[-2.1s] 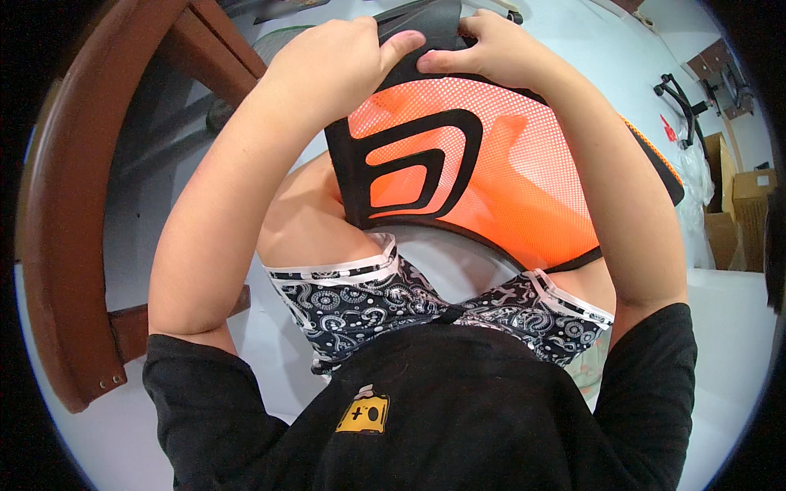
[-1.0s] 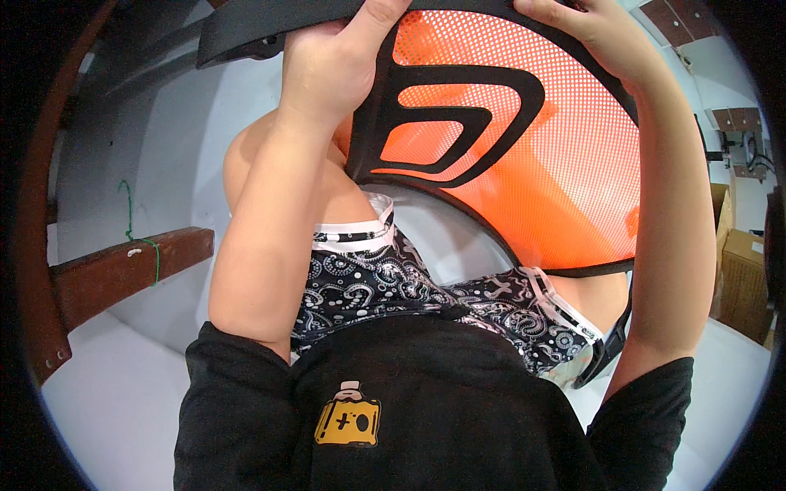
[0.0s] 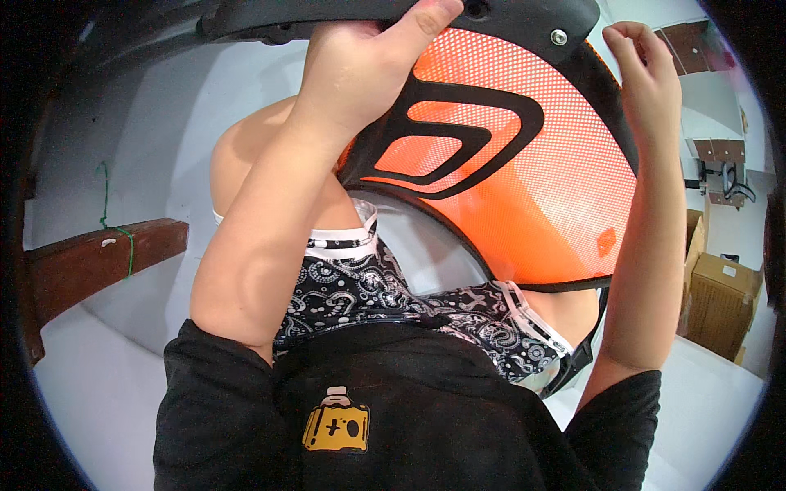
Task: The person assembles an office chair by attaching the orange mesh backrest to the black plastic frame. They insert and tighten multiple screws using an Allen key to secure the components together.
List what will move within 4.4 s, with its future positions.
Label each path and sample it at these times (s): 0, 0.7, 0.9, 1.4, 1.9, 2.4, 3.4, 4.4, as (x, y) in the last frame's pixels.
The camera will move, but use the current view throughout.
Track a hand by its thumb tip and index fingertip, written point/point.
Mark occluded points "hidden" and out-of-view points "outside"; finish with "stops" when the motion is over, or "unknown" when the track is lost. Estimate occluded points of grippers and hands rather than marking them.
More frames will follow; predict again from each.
orange mesh chair backrest: (510, 160) (511, 161) (512, 160) (505, 163) (503, 171) (493, 167) stops
black plastic armrest: (387, 10) (386, 11) (387, 11) (396, 7) (405, 2) outside stops
silver screw: hidden hidden hidden (606, 58) (528, 14) (508, 16) (488, 15) (485, 12)
left hand: (443, 0)/outside outside outside outside (459, 3)/outside stops
right hand: (604, 26)/(602, 19) (555, 38)/(564, 29) (550, 39)/(566, 35) (591, 66)/(558, 43) (521, 35)/(535, 15) (491, 29)/(512, 27) (497, 33)/(497, 17) (486, 30)/(492, 18)

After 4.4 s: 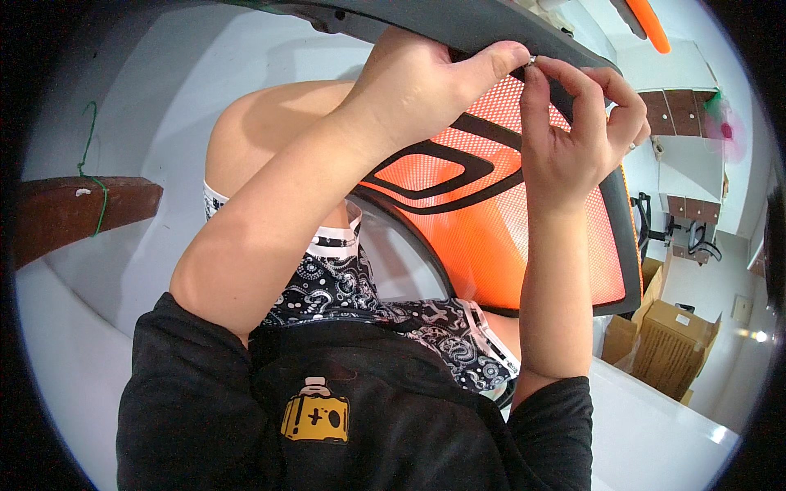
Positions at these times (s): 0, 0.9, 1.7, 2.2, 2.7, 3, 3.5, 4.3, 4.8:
orange mesh chair backrest: (497, 199) (513, 205) (468, 147) (521, 199) (555, 196) (559, 181) (559, 166) (557, 166) (551, 171)
black plastic armrest: (461, 21) (437, 23) outside (485, 19) (489, 30) (486, 40) (476, 48) stops
silver screw: hidden hidden outside (519, 54) (574, 99) (585, 108) (581, 120) (578, 123) (574, 120)
silver screw: (532, 60) (517, 59) outside (451, 22) (499, 60) (506, 74) (517, 83) (513, 85) (502, 83)
silver Allen key: hidden hidden (467, 355) (506, 319) (615, 179) (599, 122) (588, 125) (587, 132) (580, 131)
left hand: (516, 50)/(505, 3) (487, 39)/(477, 4) outside (445, 12)/outside (482, 46)/outside (489, 67)/(476, 4) (497, 76)/(476, 2) (493, 75)/(472, 4) (474, 69)/outside
right hand: (525, 75)/(537, 68) (517, 86)/(559, 72) (481, 358)/(480, 360) (522, 376)/(518, 375) (613, 205)/(626, 195) (592, 147)/(606, 133) (602, 150)/(605, 133) (570, 143)/(585, 151) (554, 141)/(571, 148)

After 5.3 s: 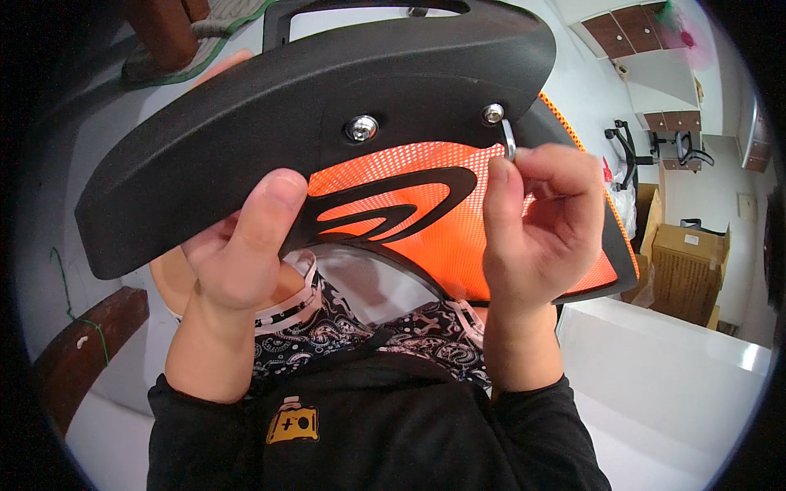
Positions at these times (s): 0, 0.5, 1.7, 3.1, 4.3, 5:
orange mesh chair backrest: (464, 215) (464, 215) (424, 224) (409, 224) (459, 217) (507, 202)
black plastic armrest: (313, 104) (311, 111) (273, 126) (260, 141) (312, 109) (317, 105)
silver screw: (494, 113) (494, 112) (500, 114) (509, 116) (497, 113) (492, 114)
silver screw: (362, 128) (366, 125) (379, 126) (377, 128) (367, 126) (357, 130)
silver Allen key: (510, 142) (515, 131) (496, 122) (507, 126) (505, 151) (464, 141)
left hand: (273, 176)/(244, 65) (281, 180)/(246, 67) (299, 191)/(272, 52) (317, 214)/(313, 75) (282, 180)/(247, 69) (289, 180)/(245, 71)
right hand: (479, 165)/(513, 164) (535, 148)/(539, 132) (546, 174)/(531, 126) (547, 159)/(539, 132) (484, 197)/(500, 186) (420, 211)/(410, 151)

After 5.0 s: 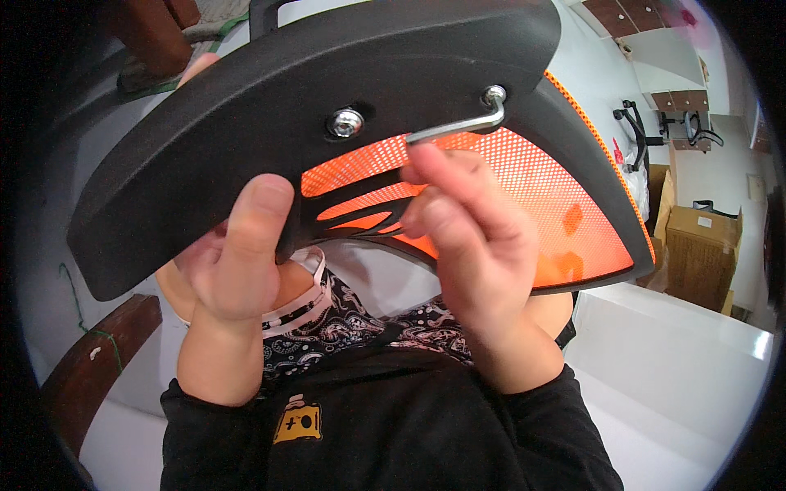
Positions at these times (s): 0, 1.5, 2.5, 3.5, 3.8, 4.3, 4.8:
orange mesh chair backrest: (516, 190) (446, 221) (384, 230) (371, 239) (396, 228) (405, 237) (411, 225)
black plastic armrest: (301, 98) (286, 105) (260, 116) (259, 123) (252, 124) (268, 118) (265, 119)
silver screw: (494, 95) (497, 94) (486, 87) (480, 88) (473, 89) (491, 92) (486, 93)
silver screw: (346, 122) (363, 115) hidden (373, 112) (364, 113) (377, 114) (373, 115)
silver Allen key: (464, 125) (442, 194) hidden hidden (468, 215) (392, 223) (427, 147)
left hand: (275, 181)/(225, 72) (280, 180)/(227, 65) (293, 188)/(244, 54) (300, 201)/(264, 61) (296, 194)/(257, 46) (274, 178)/(231, 59) (255, 191)/(211, 68)
right hand: (421, 204)/(407, 140) (412, 209)/(410, 189) (376, 152)/(356, 120) (366, 133)/(378, 108) (461, 215)/(431, 198) (411, 240)/(409, 231) (437, 189)/(467, 189)

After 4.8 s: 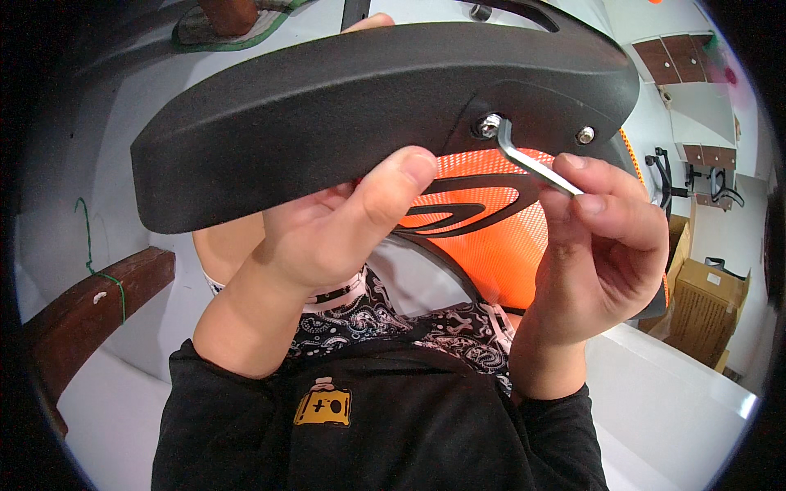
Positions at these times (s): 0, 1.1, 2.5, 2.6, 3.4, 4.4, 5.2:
silver Allen key: (534, 166) (515, 145) (474, 174) (471, 174) (435, 169) (506, 161) (503, 152)
left hand: (363, 162)/(333, 31) (406, 180)/(389, 33) (240, 235)/(360, 35) (227, 246)/(357, 33) (153, 276)/(363, 17) (170, 260)/(304, 18) (111, 189)/(272, 36)
right hand: (530, 202)/(565, 207) (564, 173)/(559, 143) (439, 218)/(467, 181) (434, 218)/(466, 178) (422, 203)/(460, 159) (532, 190)/(534, 167) (540, 185)/(528, 134)

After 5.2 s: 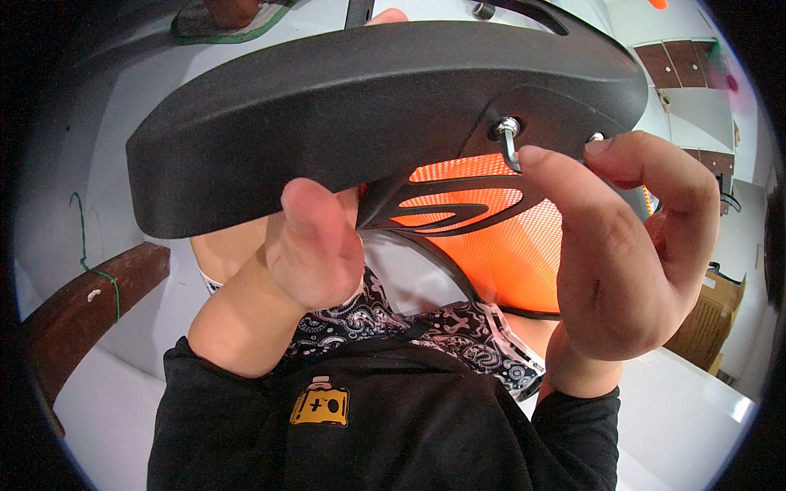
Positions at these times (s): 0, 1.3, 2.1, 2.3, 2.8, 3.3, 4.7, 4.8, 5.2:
orange mesh chair backrest: (516, 227) hidden hidden hidden (520, 210) (549, 219) (528, 226) (527, 228) (521, 226)
silver screw: (597, 137) hidden hidden hidden (595, 146) (597, 150) stops
silver Allen key: (512, 157) (516, 165) (514, 174) (508, 177) (482, 179) (467, 181) (426, 273) (448, 275) (508, 271)
right hand: (547, 191)/(539, 140) (520, 192)/(535, 178) (503, 210)/(539, 216) (490, 220)/(517, 217) (451, 246)/(468, 233) (418, 237)/(424, 223) (427, 274)/(415, 252) (461, 281)/(454, 261) (513, 270)/(514, 251)

